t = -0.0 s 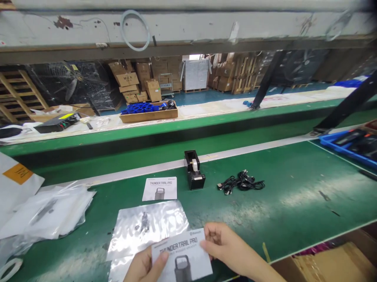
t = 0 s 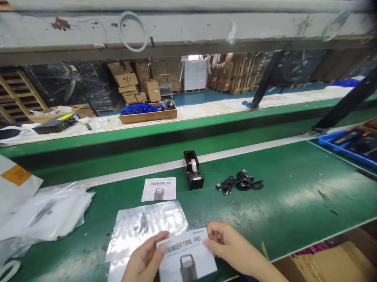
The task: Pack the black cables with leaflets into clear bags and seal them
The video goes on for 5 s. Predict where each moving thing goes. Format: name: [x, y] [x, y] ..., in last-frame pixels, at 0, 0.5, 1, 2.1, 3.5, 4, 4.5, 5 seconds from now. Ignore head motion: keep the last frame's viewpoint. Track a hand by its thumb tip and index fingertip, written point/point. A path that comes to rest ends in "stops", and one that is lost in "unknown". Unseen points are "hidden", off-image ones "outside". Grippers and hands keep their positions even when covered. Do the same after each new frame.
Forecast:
white Thunder Trail Pro leaflet: [187, 256] [208, 231] [197, 221] [194, 239] hidden hidden hidden [165, 254]
clear plastic bag: [145, 227] [146, 230] [147, 232] hidden hidden hidden [158, 234] [159, 252]
coiled black cable: [226, 186] [226, 186] [226, 186] [226, 186] hidden [187, 223] [181, 225] [173, 227]
left hand: [165, 241]/[168, 237] [170, 223]/[169, 232] [173, 231]/[172, 238] unknown
right hand: [204, 240]/[208, 247] [223, 225]/[226, 232] [213, 220]/[214, 224] [212, 235]/[215, 240] [220, 196]/[214, 195] [194, 219]/[197, 214] [161, 234]/[166, 239] [163, 277]/[177, 249]

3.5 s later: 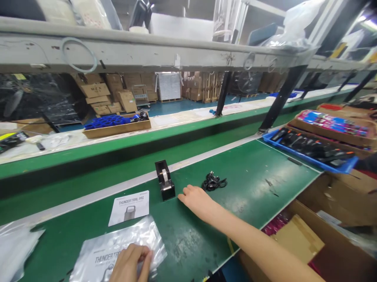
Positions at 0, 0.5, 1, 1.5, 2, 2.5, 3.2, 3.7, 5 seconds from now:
white Thunder Trail Pro leaflet: hidden hidden hidden outside [118, 258] [127, 250] [133, 250] [137, 242] hidden
clear plastic bag: hidden hidden [114, 261] outside [115, 267] [124, 254] [130, 256] [136, 250] hidden
coiled black cable: hidden [159, 239] [151, 243] [140, 248] [126, 254] [135, 258] [138, 262] [143, 256] hidden
right hand: [188, 202]/[183, 203] [160, 233]/[166, 226] [117, 260]/[124, 265] outside/[113, 272] [140, 236]/[134, 216] [140, 216]/[137, 227] [157, 216]/[143, 224] [161, 185]/[160, 192] [135, 217]/[132, 215]

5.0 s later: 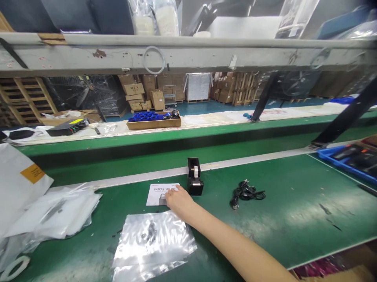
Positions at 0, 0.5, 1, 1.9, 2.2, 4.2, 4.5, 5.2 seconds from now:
white Thunder Trail Pro leaflet: [162, 194] [153, 230] [207, 248] [216, 229] [210, 234] [178, 232] [169, 247] [172, 232]
clear plastic bag: [153, 237] [153, 237] [153, 237] [158, 234] [157, 237] [177, 234] [174, 248] [171, 239]
coiled black cable: hidden hidden hidden hidden hidden [175, 247] [172, 245] [163, 238]
right hand: [170, 203]/[167, 200] [166, 231]/[158, 230] [216, 237]/[218, 242] [224, 225]/[221, 229] [215, 231]/[215, 236] [189, 232]/[180, 241] [162, 236]/[168, 231] [176, 207]/[186, 204]

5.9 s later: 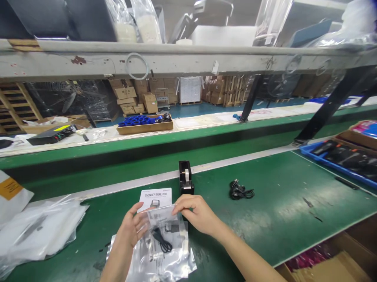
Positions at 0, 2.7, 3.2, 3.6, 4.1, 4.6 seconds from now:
white Thunder Trail Pro leaflet: [156, 198] [153, 251] [209, 222] [204, 229] [210, 234] [208, 238]
right hand: [185, 212]/[171, 220] [180, 252]/[176, 227] [223, 224]/[226, 232] [219, 228]/[220, 238] [225, 235]/[225, 244] [223, 241]/[227, 252]

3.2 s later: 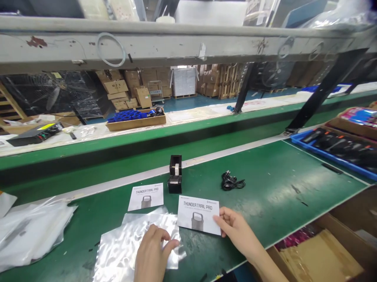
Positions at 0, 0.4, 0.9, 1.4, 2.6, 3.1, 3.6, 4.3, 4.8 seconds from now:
white Thunder Trail Pro leaflet: [199, 215] [194, 222] [200, 226] [198, 230] hidden hidden hidden [136, 244] [134, 254]
clear plastic bag: [135, 247] [134, 247] [132, 250] [132, 253] hidden hidden hidden [141, 244] [145, 250]
coiled black cable: hidden hidden hidden hidden hidden [205, 198] [184, 218] [177, 243] hidden
bunch of black cables: [232, 182] [232, 182] [232, 182] [232, 182] [232, 182] [198, 192] stops
left hand: [174, 237]/[170, 245] [167, 236]/[168, 248] [172, 238]/[168, 245] [171, 240]/[172, 246] unknown
right hand: [213, 216]/[216, 223] [208, 220]/[210, 229] [214, 226]/[215, 234] [212, 232]/[216, 242] [243, 184]/[229, 168] [208, 206]/[208, 195] [189, 218]/[190, 212] [189, 246]/[186, 250] [157, 269]/[152, 254]

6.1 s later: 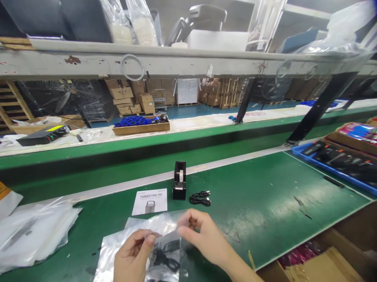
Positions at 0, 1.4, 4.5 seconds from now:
white Thunder Trail Pro leaflet: [165, 252] [168, 243] hidden
coiled black cable: [164, 259] [172, 257] hidden
white Thunder Trail Pro leaflet: [150, 201] [150, 201] [183, 253]
left hand: [152, 233]/[150, 234] [141, 224]/[150, 218] [164, 246]/[164, 243]
right hand: [179, 233]/[178, 218] [188, 225]/[172, 229] [200, 244]/[198, 250]

